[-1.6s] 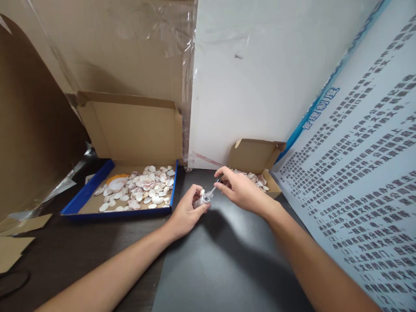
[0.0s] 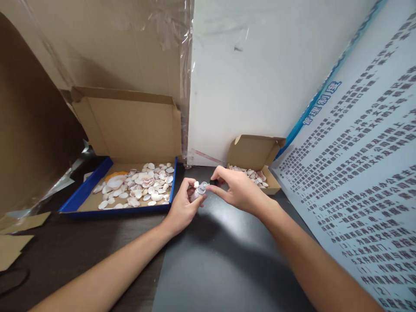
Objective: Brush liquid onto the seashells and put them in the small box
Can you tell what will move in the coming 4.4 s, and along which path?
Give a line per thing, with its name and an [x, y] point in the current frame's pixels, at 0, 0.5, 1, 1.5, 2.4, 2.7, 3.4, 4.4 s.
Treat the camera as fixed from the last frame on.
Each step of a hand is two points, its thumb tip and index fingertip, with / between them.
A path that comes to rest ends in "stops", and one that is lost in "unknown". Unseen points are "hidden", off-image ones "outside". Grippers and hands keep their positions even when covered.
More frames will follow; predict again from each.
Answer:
small clear bottle: [199, 192] [200, 194] [201, 192] [204, 192] [208, 173] [210, 173] stops
black cap with applicator brush: [212, 183] [214, 183] [216, 180] [225, 174] [235, 167] [238, 165] [237, 166] [213, 204]
small white seashell: [196, 184] [198, 186] [198, 186] [200, 186] [204, 169] [205, 170] [203, 173] [196, 201]
left hand: [207, 194]/[197, 189] [207, 196]/[199, 190] [207, 196]/[199, 192] [208, 197]/[201, 191] [212, 176]/[207, 172] [211, 176]/[206, 172] [205, 172]/[203, 175] [197, 199]/[196, 203]
right hand: [208, 188]/[213, 185] [213, 177]/[215, 183] [217, 171]/[215, 179] [229, 162]/[226, 171] [241, 156]/[235, 164] [245, 154]/[239, 160] [243, 156]/[237, 162] [218, 202]/[212, 201]

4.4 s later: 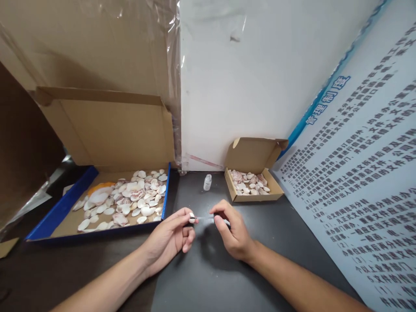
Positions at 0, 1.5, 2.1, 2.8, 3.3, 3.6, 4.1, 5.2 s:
black cap with applicator brush: [211, 219] [216, 220] [218, 217] [212, 230] [216, 222] [213, 225] [212, 228] [211, 229]
left hand: [193, 215]/[191, 219] [193, 221]/[190, 227] [195, 222]/[190, 228] [195, 221]/[188, 228] [194, 220]/[188, 227] [194, 220]/[187, 228] [194, 222]/[188, 228] [194, 220]/[192, 225]
right hand: [217, 217]/[210, 216] [219, 218]/[214, 223] [218, 222]/[216, 227] [214, 231]/[212, 235] stops

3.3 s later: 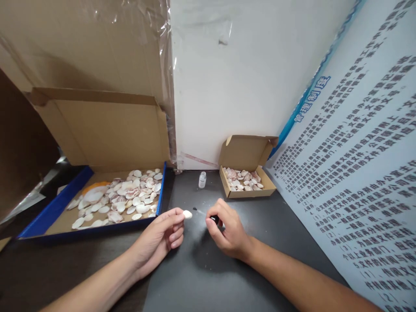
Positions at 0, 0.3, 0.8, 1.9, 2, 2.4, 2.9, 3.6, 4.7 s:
right hand: [207, 222]/[206, 227] [206, 222]/[205, 227] [205, 224]/[204, 228] [206, 224]/[205, 228] [206, 223]/[205, 227] [207, 221]/[206, 227] [209, 217]/[208, 225] [208, 219]/[209, 222] [205, 232]/[205, 237]

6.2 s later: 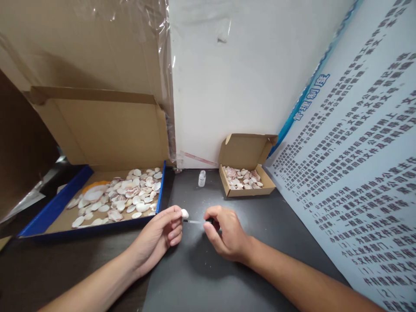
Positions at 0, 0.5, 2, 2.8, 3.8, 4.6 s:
black cap with applicator brush: [203, 223] [203, 212] [204, 213] [205, 212] [206, 214] [208, 209]
left hand: [184, 211]/[178, 221] [183, 209]/[176, 220] [183, 209]/[179, 216] [186, 210]/[183, 212] [187, 208]/[184, 213] [191, 214]/[188, 218]
right hand: [206, 224]/[204, 221] [206, 219]/[206, 209] [206, 223]/[206, 215] [206, 220]/[207, 213] [207, 220]/[208, 211] [211, 213]/[212, 208]

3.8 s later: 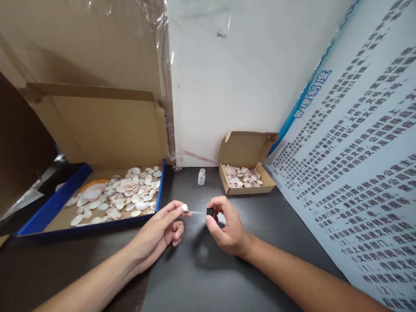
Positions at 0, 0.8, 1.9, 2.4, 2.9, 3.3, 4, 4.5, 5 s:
small white seashell: [185, 208] [188, 211] [187, 215] stops
left hand: [186, 206]/[184, 211] [190, 212]/[187, 216] [191, 215]/[187, 219] [190, 216]/[187, 220] [187, 214]/[186, 220] [187, 215]/[187, 218] [188, 215]/[188, 219] [188, 216]/[186, 221] [189, 216]/[185, 223]

